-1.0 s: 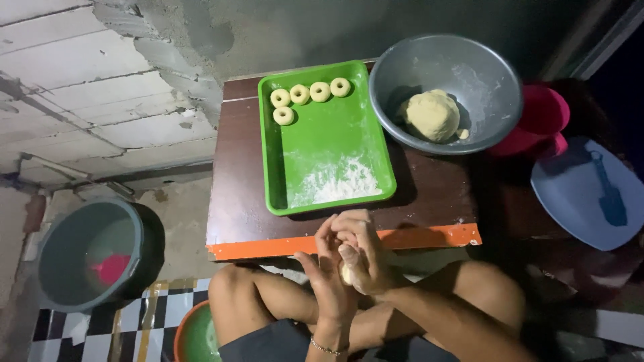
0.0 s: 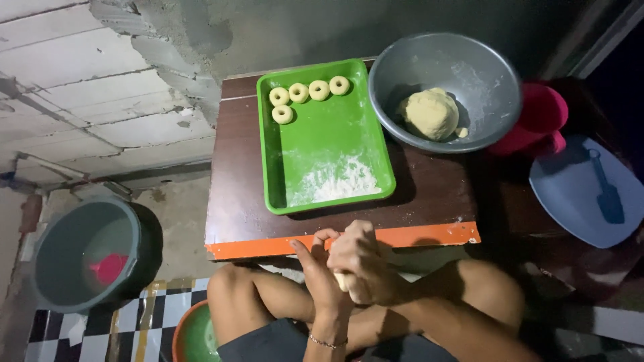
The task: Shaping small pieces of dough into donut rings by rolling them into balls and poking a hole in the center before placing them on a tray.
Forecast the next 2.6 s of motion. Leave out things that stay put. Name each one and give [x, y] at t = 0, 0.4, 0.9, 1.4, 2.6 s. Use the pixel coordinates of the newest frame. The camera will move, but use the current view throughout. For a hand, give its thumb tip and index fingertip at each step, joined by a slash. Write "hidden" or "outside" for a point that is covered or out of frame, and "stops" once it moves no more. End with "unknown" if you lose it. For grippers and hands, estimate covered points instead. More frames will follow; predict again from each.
small pale dough ball: [343, 280] [352, 279] [335, 267] hidden hidden
left hand: [293, 246]/[337, 239] [302, 242]/[343, 223] [290, 242]/[326, 226] [295, 241]/[335, 229] [300, 249]/[337, 222]
right hand: [343, 270]/[330, 268] [355, 264]/[336, 261] [331, 266]/[323, 264] [337, 246]/[329, 239] [332, 264]/[326, 254]

